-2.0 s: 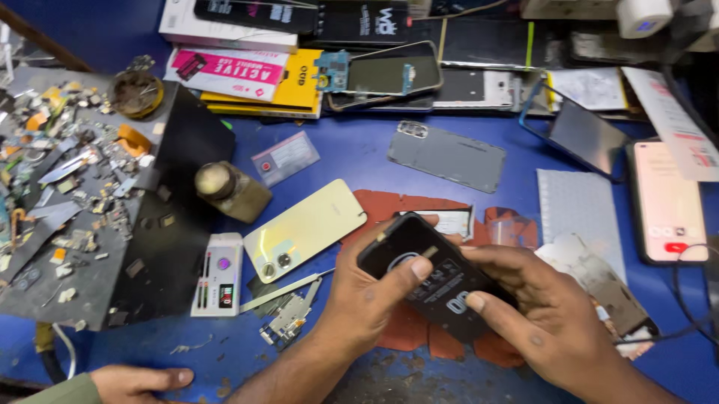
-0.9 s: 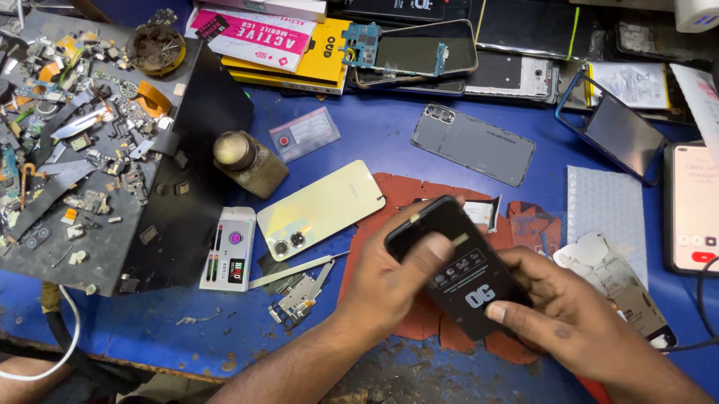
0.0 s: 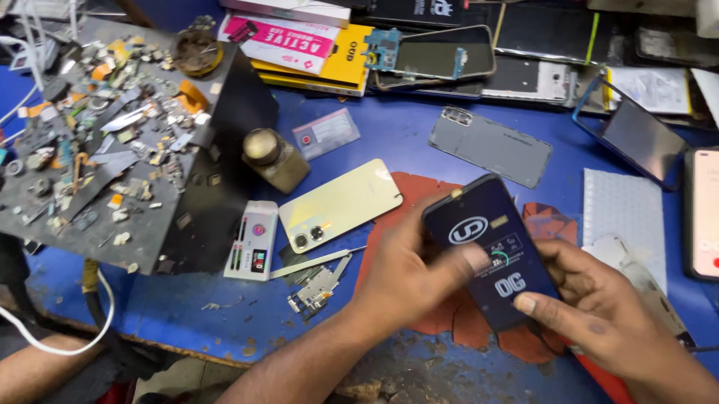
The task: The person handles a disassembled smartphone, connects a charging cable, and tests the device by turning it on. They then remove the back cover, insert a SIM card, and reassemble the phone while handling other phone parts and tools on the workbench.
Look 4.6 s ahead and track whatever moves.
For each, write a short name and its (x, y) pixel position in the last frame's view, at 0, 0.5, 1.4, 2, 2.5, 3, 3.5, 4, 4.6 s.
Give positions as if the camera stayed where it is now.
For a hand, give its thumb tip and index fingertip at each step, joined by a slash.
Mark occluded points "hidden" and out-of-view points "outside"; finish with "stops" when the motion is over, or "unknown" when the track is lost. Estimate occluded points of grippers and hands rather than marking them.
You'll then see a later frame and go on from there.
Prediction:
black Oppo smartphone with printed screen film: (490, 252) (479, 262) (476, 264) (476, 267) (478, 268) (489, 272) (491, 272) (486, 272) (484, 270)
left hand: (477, 256)/(466, 201) (463, 241)/(465, 226) (464, 243)/(463, 229) (462, 244)/(463, 230) (466, 246)/(467, 232) (474, 248)/(473, 237) stops
right hand: (524, 302)/(514, 263) (518, 309)/(519, 240) (512, 312)/(507, 245) (516, 315)/(511, 250) (513, 313)/(509, 248) (525, 315)/(512, 255) (530, 317)/(516, 256) (526, 316)/(515, 257) (522, 315)/(515, 251)

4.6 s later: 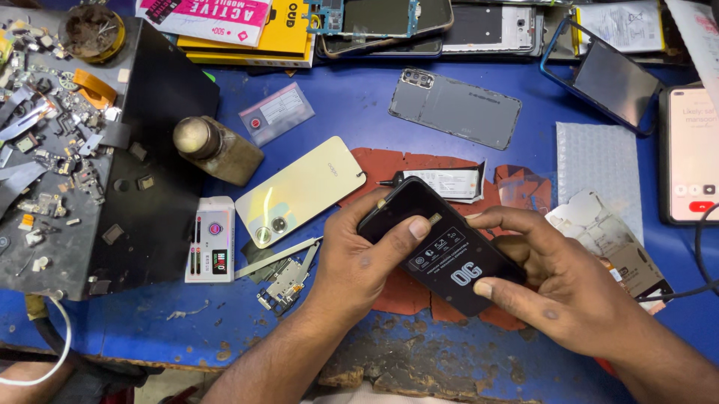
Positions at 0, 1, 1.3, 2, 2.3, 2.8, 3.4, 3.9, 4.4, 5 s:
black Oppo smartphone with printed screen film: (440, 247) (440, 246) (440, 246) (442, 245) (441, 245) (444, 248) (442, 249) (434, 256) (422, 315) (402, 315)
left hand: (421, 224)/(427, 212) (419, 222)/(424, 211) (419, 223)/(424, 210) (421, 222)/(425, 211) (419, 220)/(424, 207) (424, 227)/(428, 214) (423, 230)/(426, 216) (402, 273)/(407, 250) (358, 352)/(350, 319) (344, 343)/(320, 301)
right hand: (484, 290)/(473, 221) (485, 290)/(473, 219) (484, 289)/(475, 220) (484, 289)/(475, 219) (484, 288)/(475, 218) (487, 293)/(477, 224) (484, 294)/(475, 227) (492, 310)/(470, 281) (469, 358)/(458, 317) (443, 341)/(431, 291)

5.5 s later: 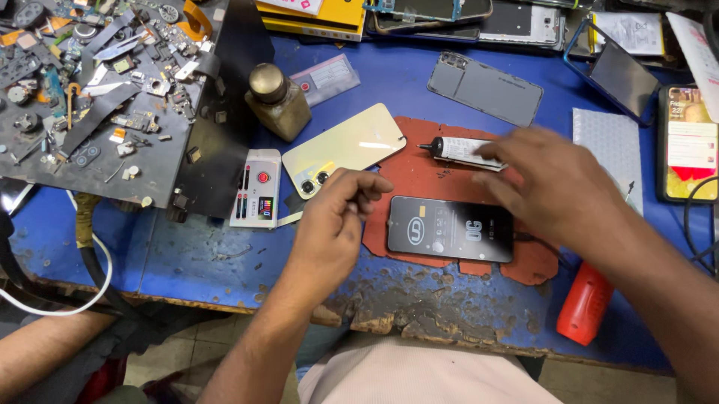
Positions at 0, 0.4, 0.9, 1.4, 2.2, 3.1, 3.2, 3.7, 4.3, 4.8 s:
glue tube with black nozzle: (467, 151) (474, 137) (461, 200) (459, 201) (461, 202) (462, 204) (459, 204) (455, 193) (461, 134) (505, 148)
left hand: (353, 208)/(386, 186) (349, 191)/(341, 183) (378, 187)/(382, 179) (380, 191)/(384, 183) (385, 188)/(389, 180) (392, 189)/(385, 184) (388, 188)/(386, 187) (387, 196)/(377, 205) (296, 265)/(304, 246) (255, 305)/(259, 300)
right hand: (478, 183)/(481, 158) (457, 157)/(450, 121) (446, 216)/(438, 169) (447, 220)/(437, 174) (450, 224)/(440, 174) (447, 229)/(439, 180) (446, 230)/(436, 181) (435, 212)/(435, 166) (445, 161)/(466, 129) (585, 292)/(619, 247)

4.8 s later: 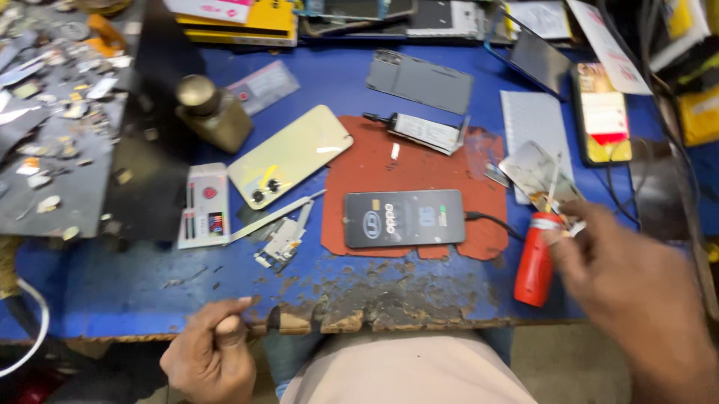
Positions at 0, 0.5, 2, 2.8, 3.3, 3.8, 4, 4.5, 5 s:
black Oppo smartphone with printed screen film: (404, 219) (404, 219) (422, 208) (434, 158) (460, 176) (461, 171) (446, 185) (423, 195) (425, 194)
red electric screwdriver: (537, 260) (651, 285) hidden (666, 132) (666, 132) (666, 132) (666, 132) hidden hidden
left hand: (235, 306)/(239, 300) (363, 281)/(364, 271) (396, 223)/(395, 154) (422, 152)/(422, 131) (366, 111)/(378, 111) (460, 168)/(419, 89) (379, 110)/(387, 103) (411, 173)/(402, 141) (392, 186)/(389, 163)
right hand: (540, 239)/(561, 194) (633, 302)/(681, 244) (445, 198)/(432, 160) (454, 182)/(442, 158) (484, 185)/(450, 165) (482, 184)/(440, 160) (463, 197)/(434, 172) (446, 215)/(437, 186) (461, 203)/(457, 178)

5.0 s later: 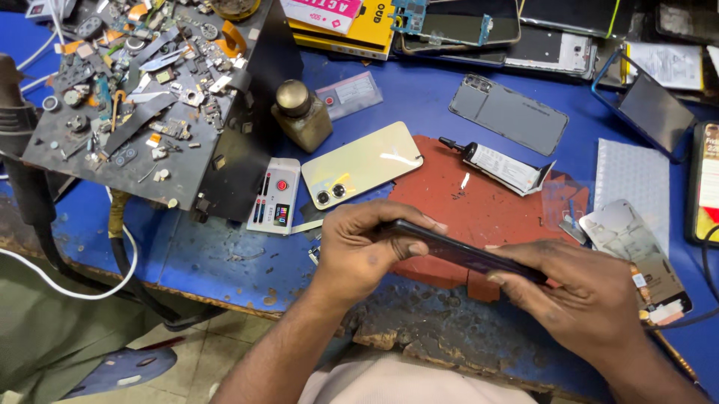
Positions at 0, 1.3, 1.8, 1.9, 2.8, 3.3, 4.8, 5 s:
black Oppo smartphone with printed screen film: (466, 251) (470, 252) (464, 266) (464, 267) (454, 258) (455, 259) (465, 246) (466, 246)
left hand: (427, 247)/(429, 224) (419, 247)/(425, 215) (397, 259)/(393, 250) (397, 260)/(391, 258) (383, 243)/(384, 235) (392, 246)/(394, 238) (412, 243)/(408, 221) (414, 230)/(411, 222)
right hand: (501, 280)/(503, 252) (507, 274)/(506, 248) (501, 264)/(492, 250) (501, 262)/(494, 247) (455, 302)/(459, 225) (458, 302)/(459, 224) (502, 281)/(501, 203) (500, 282)/(498, 204)

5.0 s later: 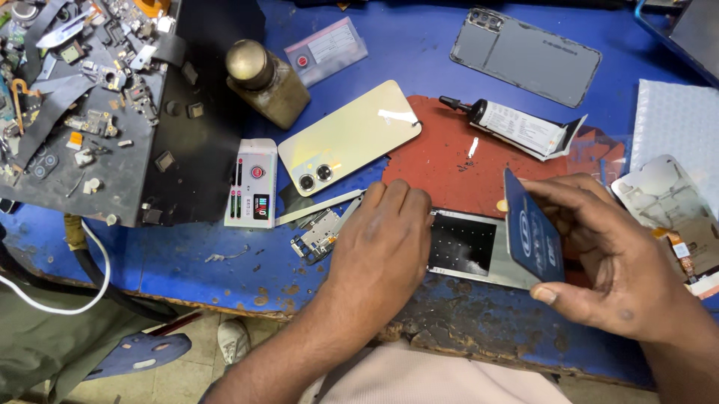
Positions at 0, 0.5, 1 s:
black Oppo smartphone with printed screen film: (489, 245) (493, 252) (502, 254)
left hand: (423, 226)/(419, 218) (431, 224)/(428, 213) (368, 166)/(370, 138)
right hand: (533, 289)/(528, 188) (574, 274)/(547, 176) (616, 250)/(566, 162)

